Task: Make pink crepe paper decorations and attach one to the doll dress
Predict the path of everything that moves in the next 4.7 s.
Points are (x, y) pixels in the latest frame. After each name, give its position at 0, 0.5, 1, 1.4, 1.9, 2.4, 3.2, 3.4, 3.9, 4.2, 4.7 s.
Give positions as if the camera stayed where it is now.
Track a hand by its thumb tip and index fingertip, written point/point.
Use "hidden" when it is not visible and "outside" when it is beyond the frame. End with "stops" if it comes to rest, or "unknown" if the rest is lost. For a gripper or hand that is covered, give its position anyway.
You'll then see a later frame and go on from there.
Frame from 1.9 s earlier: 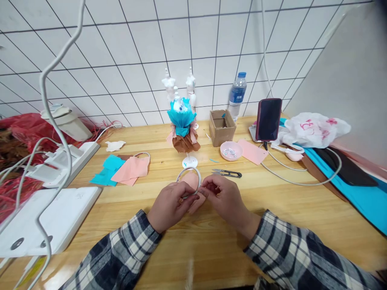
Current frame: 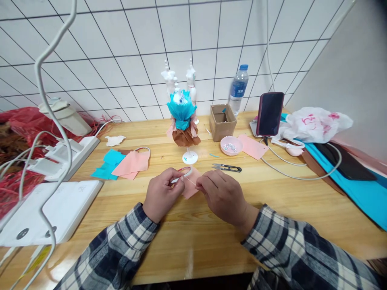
thin white tape roll: (181, 175) (155, 162) stops
short strip of white tape: hidden (198, 176) (201, 186) (198, 181) (198, 175) (198, 182) (196, 186) (194, 187) (194, 186) (198, 183) (203, 175)
left hand: (182, 179)/(183, 180) (160, 164)/(158, 161) (197, 187)/(196, 188) (196, 187)/(195, 194) (195, 187)/(207, 182) (194, 191)/(201, 187) (196, 186)/(196, 190) (194, 186)/(195, 191) (193, 187)/(197, 190) (193, 189)/(198, 194) (184, 179)/(188, 186)
right hand: (200, 185)/(200, 188) (207, 177)/(208, 182) (206, 178)/(211, 185) (206, 174)/(203, 174) (203, 183)/(200, 180) (202, 184)/(200, 187) (198, 185)/(195, 187) (197, 188)/(194, 188) (197, 188)/(194, 186) (202, 185)/(202, 187) (212, 174)/(213, 175)

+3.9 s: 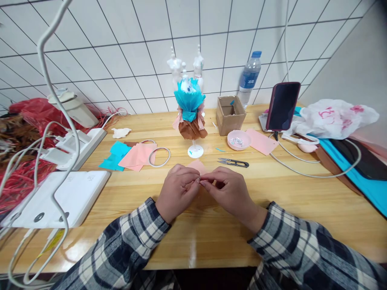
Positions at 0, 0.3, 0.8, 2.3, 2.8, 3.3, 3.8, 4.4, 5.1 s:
short strip of white tape: (200, 179) (204, 176) (210, 168) (240, 109) hidden hidden hidden hidden hidden
left hand: (199, 180)/(203, 183) (199, 182)/(204, 187) (190, 172)/(193, 179) (194, 168)/(191, 175) (184, 165)/(182, 172) (186, 169)/(184, 175) (191, 167)/(192, 174) (191, 166)/(200, 160) (201, 176)/(201, 184)
right hand: (203, 182)/(200, 179) (208, 178)/(208, 180) (218, 168)/(219, 169) (242, 111)/(239, 110) (205, 169)/(201, 155) (203, 171)/(204, 171) (212, 167)/(210, 168) (207, 171)/(205, 163) (207, 172)/(205, 171)

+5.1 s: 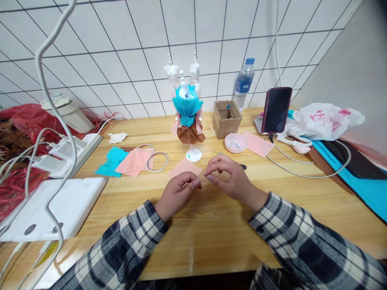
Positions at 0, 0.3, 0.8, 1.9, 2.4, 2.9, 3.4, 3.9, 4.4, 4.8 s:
black thread snips: (243, 167) (243, 167) (243, 167) (243, 167) (243, 167) (227, 165) (227, 165) (228, 162) stops
left hand: (201, 180)/(200, 189) (201, 181)/(197, 196) (203, 182)/(199, 196) (211, 201)/(205, 203) (213, 205)/(216, 190) (213, 204)/(215, 195) stops
right hand: (207, 177)/(204, 176) (217, 164)/(213, 168) (205, 180)/(202, 182) (205, 193)/(202, 196) (233, 162)/(231, 161) (230, 163)/(225, 164) (227, 165)/(225, 166) (231, 170)/(223, 165) (236, 164)/(232, 162) (237, 163)/(232, 161)

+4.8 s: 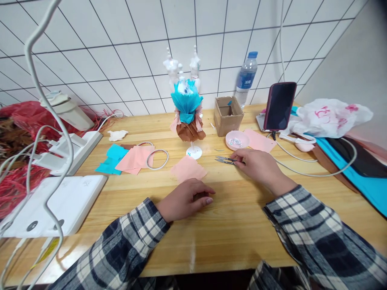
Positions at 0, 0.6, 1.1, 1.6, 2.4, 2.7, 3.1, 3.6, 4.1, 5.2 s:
left hand: (212, 201)/(214, 194) (215, 200)/(216, 192) (236, 189)/(230, 177) (235, 187)/(230, 171) (236, 187)/(233, 165) (235, 187)/(232, 166) (235, 184)/(232, 167) (232, 183)/(230, 167) (231, 183)/(230, 166) (183, 184)/(189, 174)
right hand: (238, 161)/(233, 159) (237, 164)/(233, 164) (237, 164)/(233, 163) (234, 163)/(232, 166) (234, 166)/(230, 164) (234, 166)/(229, 162) (239, 164)/(234, 160) (248, 160)/(243, 161) (240, 164)/(234, 161) (252, 157)/(247, 158)

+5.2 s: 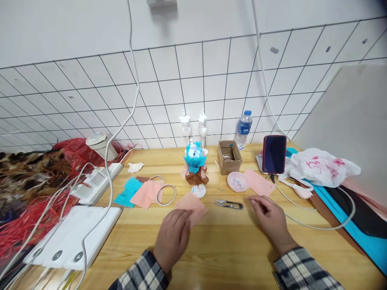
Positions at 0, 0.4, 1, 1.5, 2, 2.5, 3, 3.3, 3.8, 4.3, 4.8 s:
pink crepe paper square: (192, 209) (205, 217) (208, 209) (208, 210) (207, 205) (208, 206) (208, 208) (208, 206) (209, 208) stops
left hand: (189, 226)/(196, 216) (197, 243)/(206, 232) (208, 238)/(210, 225) (204, 229)/(205, 232) (207, 225)/(205, 223) (206, 223)/(204, 225) stops
right hand: (252, 203)/(248, 203) (226, 243)/(217, 238) (214, 227)/(211, 228) (216, 227)/(215, 231) (213, 221)/(213, 223) (216, 222)/(216, 225) (217, 221)/(216, 225) (216, 221)/(216, 225) stops

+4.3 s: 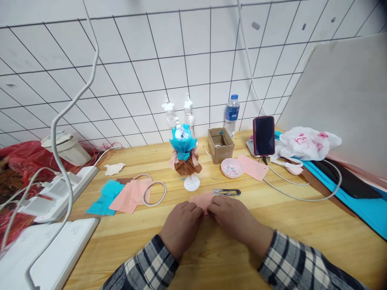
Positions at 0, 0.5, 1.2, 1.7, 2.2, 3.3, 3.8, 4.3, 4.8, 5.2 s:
pink crepe paper square: (203, 201) (204, 202) (205, 206) (205, 209) (206, 211) (207, 213) (207, 214) (212, 215) (212, 208) (214, 211)
left hand: (201, 214)/(202, 218) (201, 214)/(202, 218) (201, 214)/(203, 217) (202, 213)/(202, 217) (202, 213)/(201, 218) (207, 218)/(209, 210) (202, 213)/(205, 217) (202, 212)/(206, 215) stops
right hand: (214, 212)/(212, 216) (214, 212)/(211, 215) (214, 211)/(212, 214) (214, 211)/(212, 215) (215, 212)/(214, 215) (213, 214)/(213, 215) (211, 212)/(213, 216) (210, 204)/(213, 211) (213, 198)/(216, 209) (214, 198)/(216, 207)

